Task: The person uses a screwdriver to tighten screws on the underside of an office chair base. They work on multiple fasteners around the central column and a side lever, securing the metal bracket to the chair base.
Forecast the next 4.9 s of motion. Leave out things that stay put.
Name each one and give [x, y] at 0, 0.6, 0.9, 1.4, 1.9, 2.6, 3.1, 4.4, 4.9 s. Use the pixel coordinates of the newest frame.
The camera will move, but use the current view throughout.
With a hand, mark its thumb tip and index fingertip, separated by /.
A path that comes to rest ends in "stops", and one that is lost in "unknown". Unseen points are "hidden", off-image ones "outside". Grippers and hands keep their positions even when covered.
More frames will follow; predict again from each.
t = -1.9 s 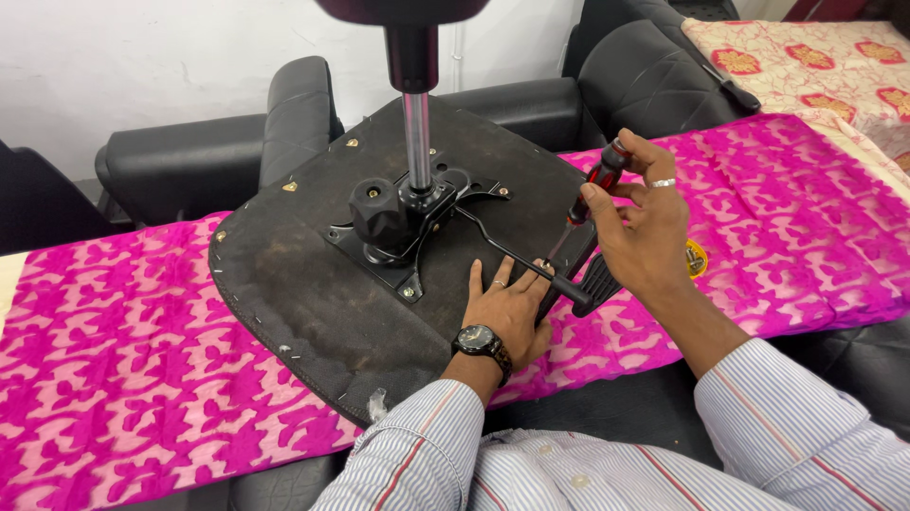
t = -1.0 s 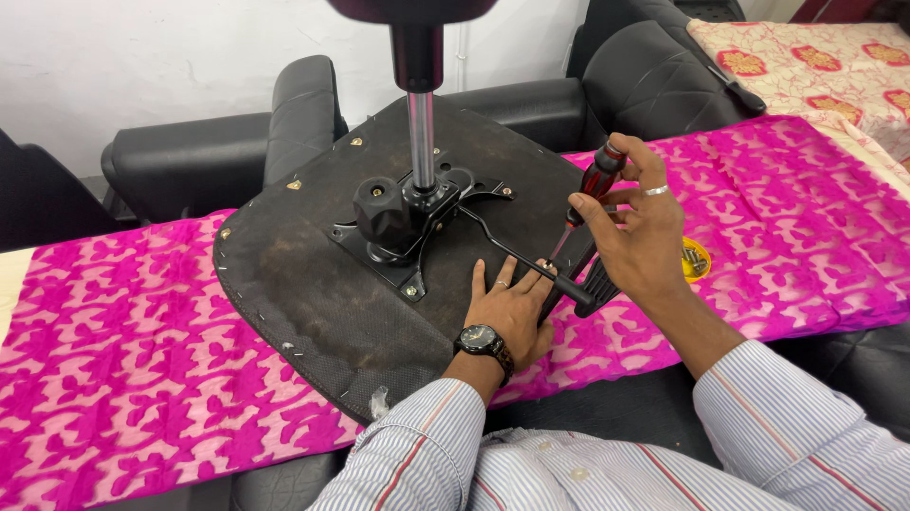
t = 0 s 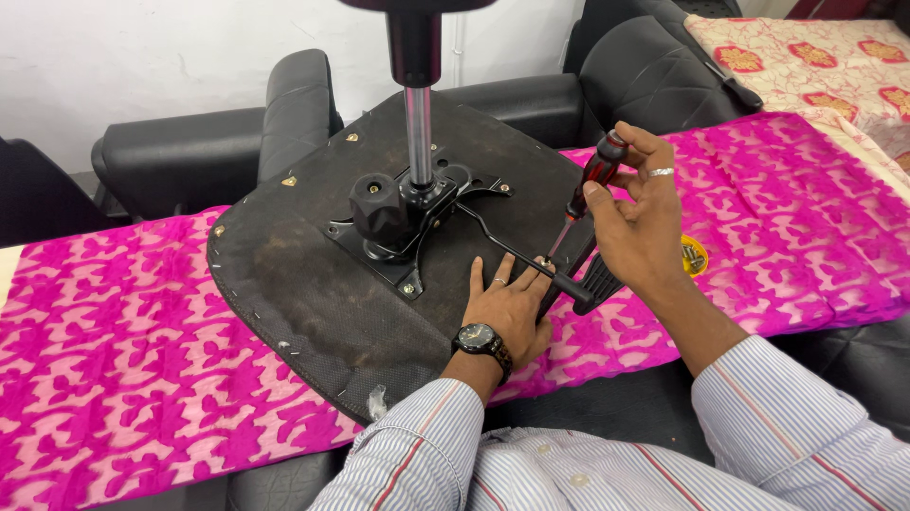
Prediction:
right hand: [587, 185]/[620, 125] [578, 190]/[611, 131] [579, 189]/[608, 130] [586, 184]/[615, 129] [585, 184]/[615, 125] [575, 183]/[596, 128] [567, 186]/[596, 133] [578, 184]/[611, 132] [579, 186]/[610, 129]

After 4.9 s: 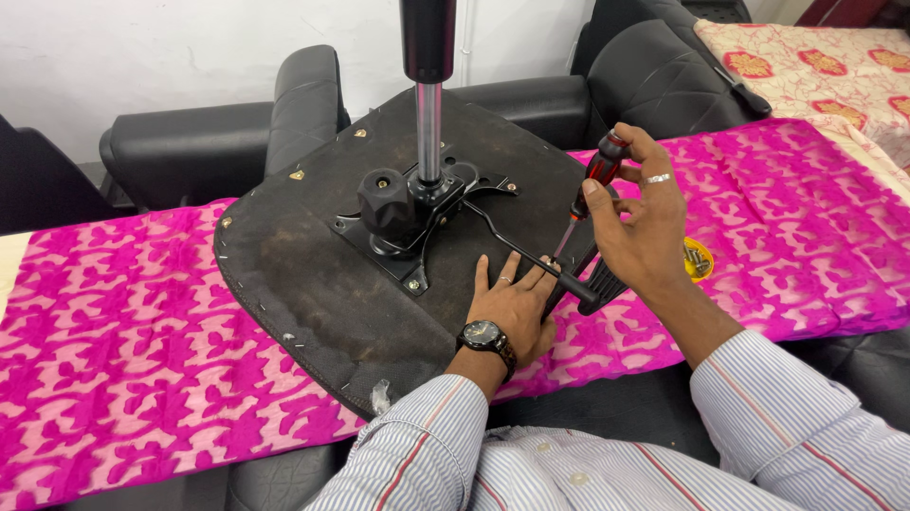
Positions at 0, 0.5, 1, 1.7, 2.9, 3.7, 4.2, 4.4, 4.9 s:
right hand: [588, 186]/[621, 130] [590, 183]/[622, 127] [586, 186]/[617, 130] [586, 184]/[619, 127] [577, 187]/[605, 132] [580, 185]/[614, 138] [564, 187]/[592, 134] [569, 191]/[595, 138] [572, 188]/[602, 141]

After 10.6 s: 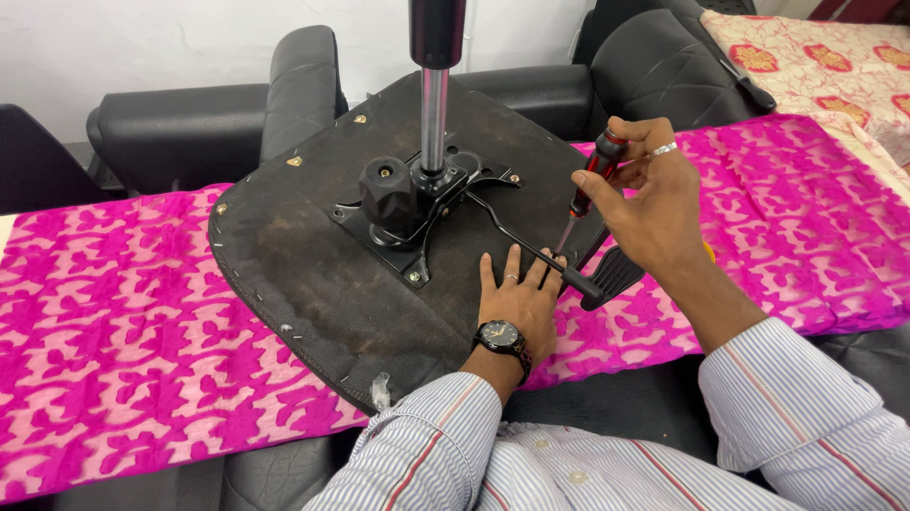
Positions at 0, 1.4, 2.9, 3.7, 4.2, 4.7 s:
right hand: [585, 180]/[616, 131] [573, 178]/[602, 136] [581, 181]/[607, 141] [580, 178]/[614, 141] [589, 176]/[626, 144] [600, 168]/[636, 134]

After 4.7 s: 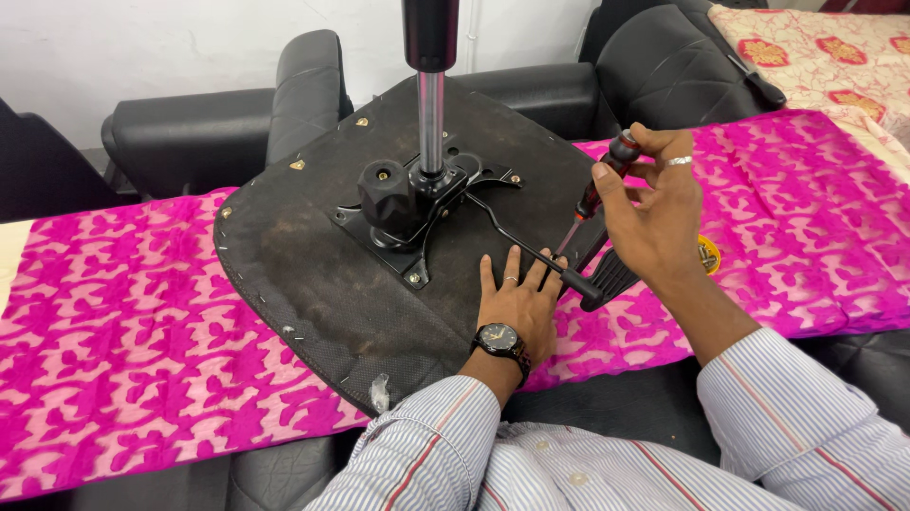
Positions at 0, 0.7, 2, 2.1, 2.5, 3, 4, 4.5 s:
red and black screwdriver: [597, 189] [590, 191] [579, 195] [573, 193] [569, 191] [569, 192] [574, 194] [589, 191]
right hand: [595, 169]/[631, 134] [585, 178]/[616, 137] [565, 184]/[595, 146] [564, 182]/[592, 141] [561, 179]/[585, 141] [554, 179]/[582, 144] [564, 182]/[595, 141] [585, 179]/[617, 139]

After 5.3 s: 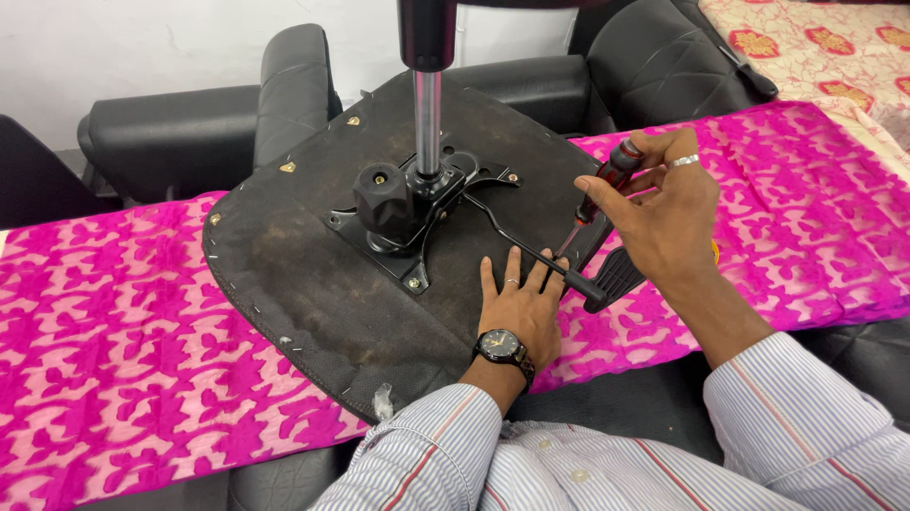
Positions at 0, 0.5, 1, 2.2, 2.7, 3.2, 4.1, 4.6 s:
red and black screwdriver: [599, 192] [593, 190] [582, 188] [578, 185] [591, 187] stops
right hand: [592, 183]/[636, 145] [591, 174]/[626, 132] [579, 169]/[608, 131] [576, 164]/[599, 124] [582, 170]/[618, 133] [585, 174]/[620, 131] [578, 171]/[611, 135] [584, 170]/[625, 131]

